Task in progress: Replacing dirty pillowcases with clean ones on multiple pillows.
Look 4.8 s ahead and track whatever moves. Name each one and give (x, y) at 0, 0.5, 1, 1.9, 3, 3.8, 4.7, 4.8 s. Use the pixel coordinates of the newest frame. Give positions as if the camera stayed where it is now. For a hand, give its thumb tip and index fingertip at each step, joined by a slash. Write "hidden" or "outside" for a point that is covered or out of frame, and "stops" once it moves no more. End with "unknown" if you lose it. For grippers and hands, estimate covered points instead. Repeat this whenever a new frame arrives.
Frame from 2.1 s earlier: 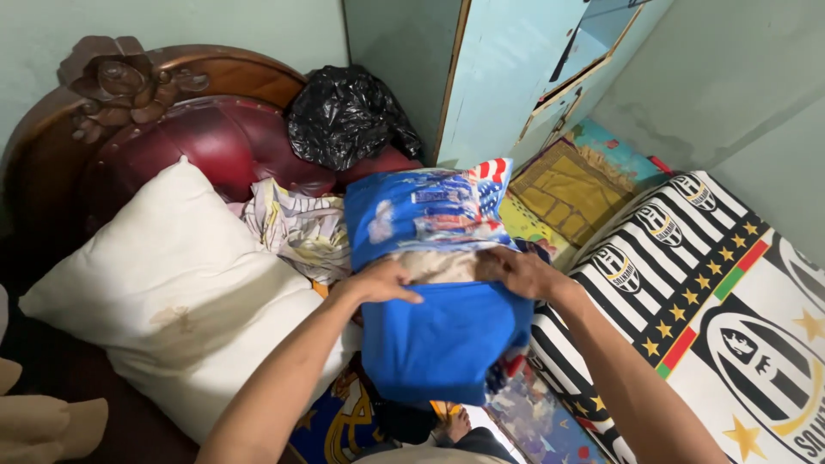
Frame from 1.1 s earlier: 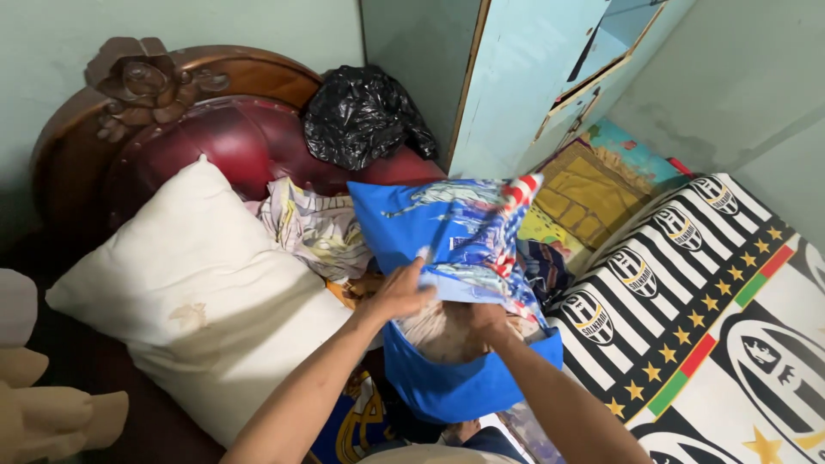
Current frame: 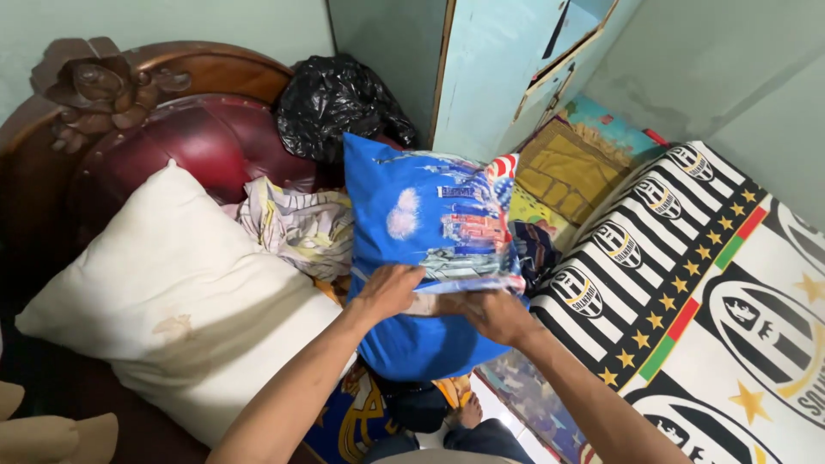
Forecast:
pillow in blue New York print pillowcase: (432, 264) (427, 261) (437, 262) (435, 252) (419, 245) (443, 257) (753, 350) (800, 392)
left hand: (410, 290)/(415, 279) (378, 287)/(387, 281) (461, 329)/(464, 311) (389, 252)/(399, 257) (381, 252)/(357, 235) (424, 251)/(418, 248) (558, 271)/(590, 289) (562, 266)/(603, 288)
right hand: (466, 313)/(464, 286) (486, 295)/(488, 279) (544, 291)/(546, 288) (473, 277)/(459, 287) (460, 248)/(456, 246) (605, 302)/(645, 299) outside outside

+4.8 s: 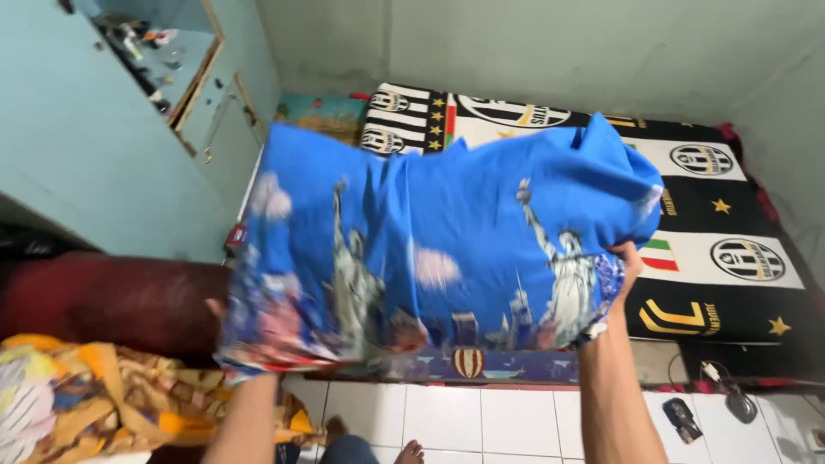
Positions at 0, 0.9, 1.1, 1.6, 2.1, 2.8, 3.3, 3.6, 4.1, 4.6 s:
pillow in blue New York print pillowcase: (438, 251) (509, 202) (532, 208) (586, 233) (582, 237) (571, 239) (573, 237) (572, 242) stops
left hand: (220, 289)/(290, 274) (407, 112)/(409, 124) (487, 125)/(474, 123) (549, 150)/(519, 153) (554, 172)/(528, 161) (580, 226)/(573, 214) (580, 225)/(582, 207) (578, 229)/(578, 212) (554, 211)/(548, 198) (532, 202)/(516, 213)
right hand: (604, 242)/(592, 238) (644, 241)/(630, 227) (647, 248)/(633, 240) (706, 253)/(703, 266) (682, 253)/(696, 254) (590, 232)/(603, 228) (586, 225)/(603, 215) (583, 229)/(600, 220) (605, 233)/(620, 228) (626, 247)/(619, 260)

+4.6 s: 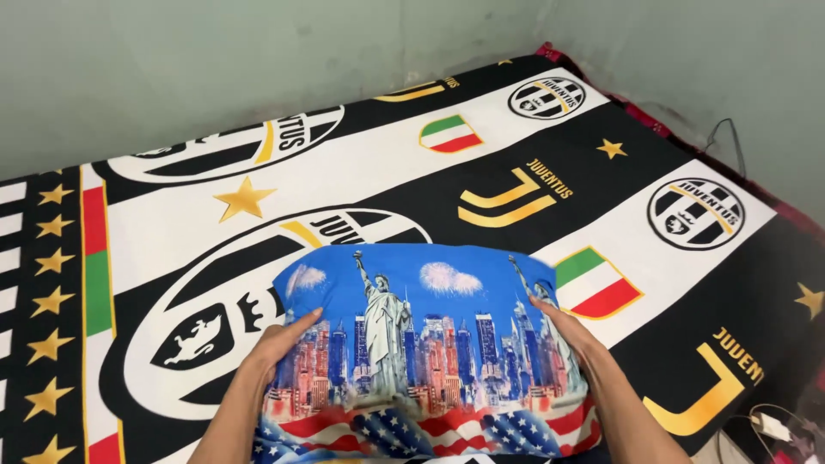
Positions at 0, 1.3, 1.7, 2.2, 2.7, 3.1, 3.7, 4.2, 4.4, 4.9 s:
pillow in blue New York print pillowcase: (423, 354) (462, 240) (523, 174) (563, 157) (563, 157) (563, 157) (563, 157) hidden hidden hidden
left hand: (318, 311)/(309, 336) (401, 215)/(368, 193) (490, 162)/(466, 146) (433, 170)/(405, 153) (330, 228)/(298, 206) (178, 281)/(162, 263) unknown
right hand: (533, 300)/(532, 322) (551, 268)/(554, 284) (596, 220)/(596, 238) (549, 207)/(571, 193) (437, 236)/(461, 199) (341, 253)/(361, 210) unknown

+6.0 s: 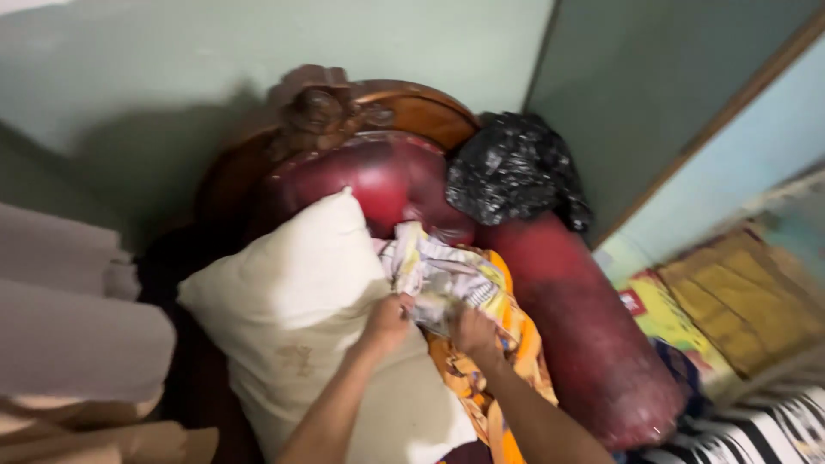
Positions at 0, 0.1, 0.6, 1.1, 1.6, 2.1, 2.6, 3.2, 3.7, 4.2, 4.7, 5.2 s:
pastel striped patchwork pillowcase: (438, 277) (436, 280) (680, 292) outside outside (812, 442) outside outside outside outside outside outside
left hand: (404, 316)/(412, 306) (412, 306)/(414, 286) (667, 234)/(657, 213) outside outside outside outside outside outside outside (727, 408)/(722, 395) (817, 383)/(804, 386)
right hand: (455, 325)/(461, 309) (472, 290)/(473, 278) (792, 208)/(768, 199) outside outside outside outside outside outside outside outside outside

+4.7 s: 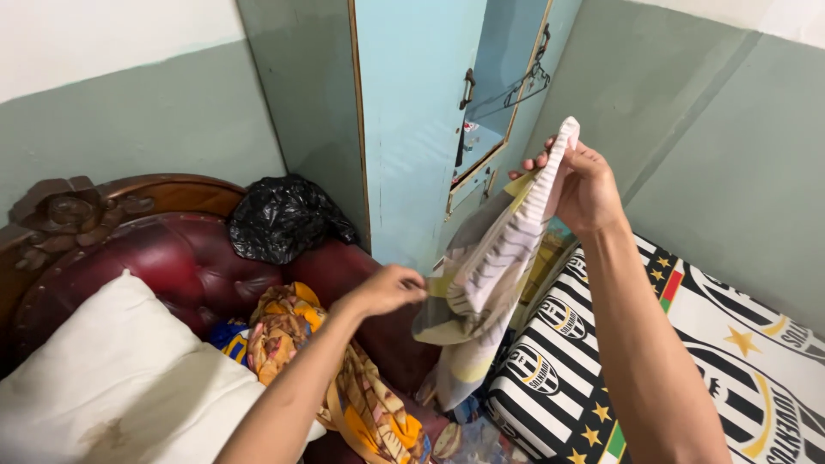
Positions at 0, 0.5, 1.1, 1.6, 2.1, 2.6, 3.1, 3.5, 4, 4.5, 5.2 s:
pastel striped patchwork pillowcase: (490, 277) (515, 284) (435, 302) (413, 265) (393, 318) (386, 278) (436, 241) (414, 248) (373, 320) stops
stained white pillow: (135, 384) (135, 384) (135, 384) (135, 384) (135, 384) (135, 384) (135, 384) (135, 384) (135, 384) outside (127, 377)
left hand: (425, 295)/(425, 291) (449, 259)/(449, 264) (384, 234)/(385, 215) (288, 186)/(296, 183) (392, 174)/(384, 158) (356, 264)/(358, 248) (388, 258)/(385, 262) (407, 288)/(401, 268) (314, 324)/(316, 321) (126, 344)/(97, 333) (235, 335)/(231, 346)
right hand: (560, 148)/(546, 146) (600, 170)/(591, 156) (472, 220)/(477, 226) (536, 147)/(523, 166) (434, 193)/(420, 162) (398, 157)/(398, 166) (492, 99)/(489, 103) (359, 145)/(359, 142) (342, 316)/(340, 303) (214, 362)/(219, 337) (271, 369)/(282, 346)

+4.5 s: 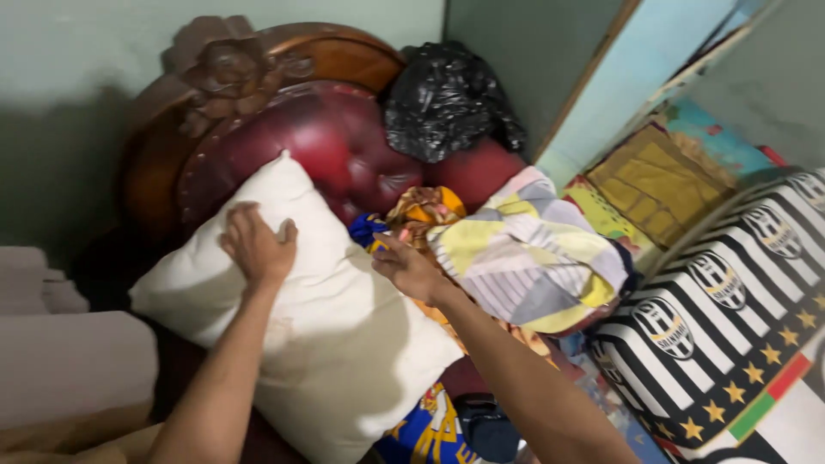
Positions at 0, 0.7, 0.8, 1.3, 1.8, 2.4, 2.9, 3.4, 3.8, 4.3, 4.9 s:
pastel striped patchwork pillowcase: (531, 255) (531, 255) (531, 255) (534, 233) (577, 226) (572, 201) (570, 204) (572, 201) (567, 214) (577, 212) (573, 197)
stained white pillow: (303, 316) (351, 316) (382, 312) (475, 324) (480, 275) (521, 285) (539, 277) (541, 285) (528, 305) (561, 301) (551, 291)
left hand: (288, 224)/(261, 207) (416, 251)/(400, 255) (453, 238)/(430, 249) (509, 237)/(524, 224) (552, 214)/(542, 212) (517, 184)/(525, 177) (507, 178)/(514, 179) (513, 199)/(517, 191) (493, 229)/(495, 232) (543, 226)/(553, 205) (618, 246)/(622, 244)
right hand: (377, 265)/(377, 236) (437, 288)/(440, 259) (471, 299)/(470, 277) (551, 339)/(550, 337) (521, 265)/(518, 262) (596, 267)/(617, 272) (506, 237)/(521, 215) (538, 238)/(549, 219) (539, 234)/(557, 216) (563, 268)/(572, 248) (574, 275)/(579, 269)

